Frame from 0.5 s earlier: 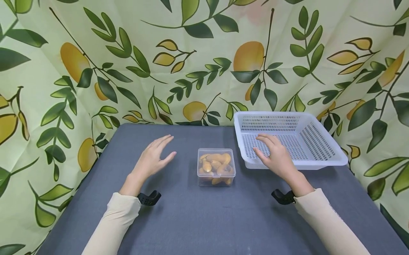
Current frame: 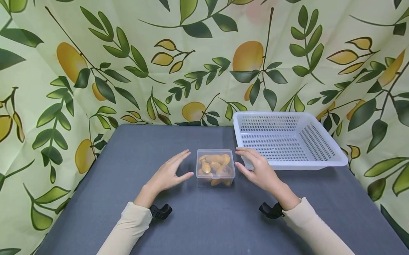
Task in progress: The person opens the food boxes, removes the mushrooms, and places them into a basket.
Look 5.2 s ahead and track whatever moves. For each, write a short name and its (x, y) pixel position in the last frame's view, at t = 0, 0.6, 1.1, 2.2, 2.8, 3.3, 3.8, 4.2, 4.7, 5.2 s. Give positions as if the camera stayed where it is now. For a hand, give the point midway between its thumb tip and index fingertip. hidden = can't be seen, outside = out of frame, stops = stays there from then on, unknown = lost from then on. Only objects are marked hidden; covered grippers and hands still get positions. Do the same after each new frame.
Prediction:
left hand: (192, 164) (204, 166) (206, 166) (206, 166) (205, 166) stops
right hand: (238, 160) (217, 176) (216, 175) (216, 175) (216, 174) (217, 172) (227, 168) (232, 178) (230, 181) (229, 173)

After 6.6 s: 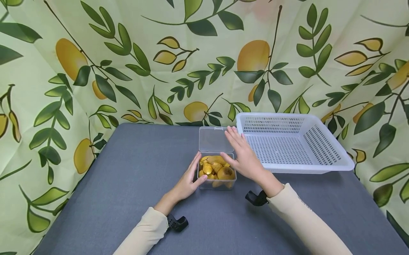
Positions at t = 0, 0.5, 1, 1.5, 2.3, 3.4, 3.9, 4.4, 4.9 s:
right hand: (225, 143) (224, 136) (224, 135) (228, 137) (229, 173) (227, 175) (228, 174) (227, 173) (226, 171)

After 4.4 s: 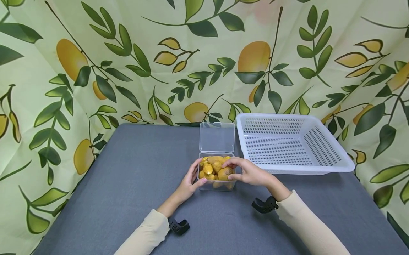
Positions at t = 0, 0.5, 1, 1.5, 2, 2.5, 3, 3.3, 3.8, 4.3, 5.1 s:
yellow mushroom: (225, 174) (225, 171) (225, 169) (227, 166) (232, 161) (240, 155) (257, 146) (262, 145) (264, 148) (268, 146) (268, 146)
right hand: (227, 174) (226, 172) (228, 171) (232, 166) (238, 161) (248, 154) (264, 145) (270, 143) (272, 144) (272, 147) (249, 154)

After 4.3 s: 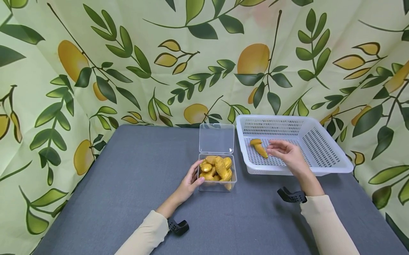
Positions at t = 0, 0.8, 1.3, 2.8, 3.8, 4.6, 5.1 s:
yellow mushroom: (222, 169) (222, 169) (222, 169) (224, 169) (223, 168) (229, 161) (240, 153)
right hand: (271, 148) (249, 155) (232, 156) (224, 163) (227, 160) (237, 153) (249, 145)

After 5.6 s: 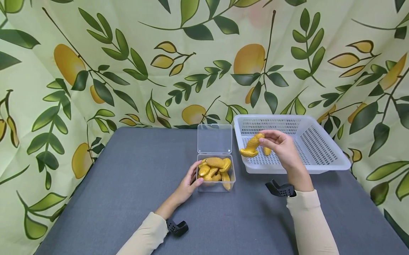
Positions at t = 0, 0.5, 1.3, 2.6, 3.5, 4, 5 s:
yellow mushroom: (252, 145) (262, 146) (256, 161) stops
right hand: (262, 138) (271, 139) (267, 144) (237, 153) (221, 156) (217, 158) (219, 170)

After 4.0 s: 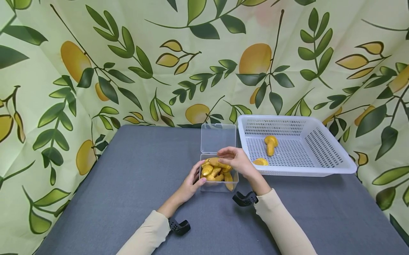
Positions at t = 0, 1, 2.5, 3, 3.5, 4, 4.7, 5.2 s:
yellow mushroom: (220, 164) (224, 170) (226, 165) (227, 162) (235, 155) (245, 150) (258, 148) (255, 149)
right hand: (220, 158) (222, 171) (224, 161) (228, 159) (238, 152) (250, 147) (265, 144) (267, 143)

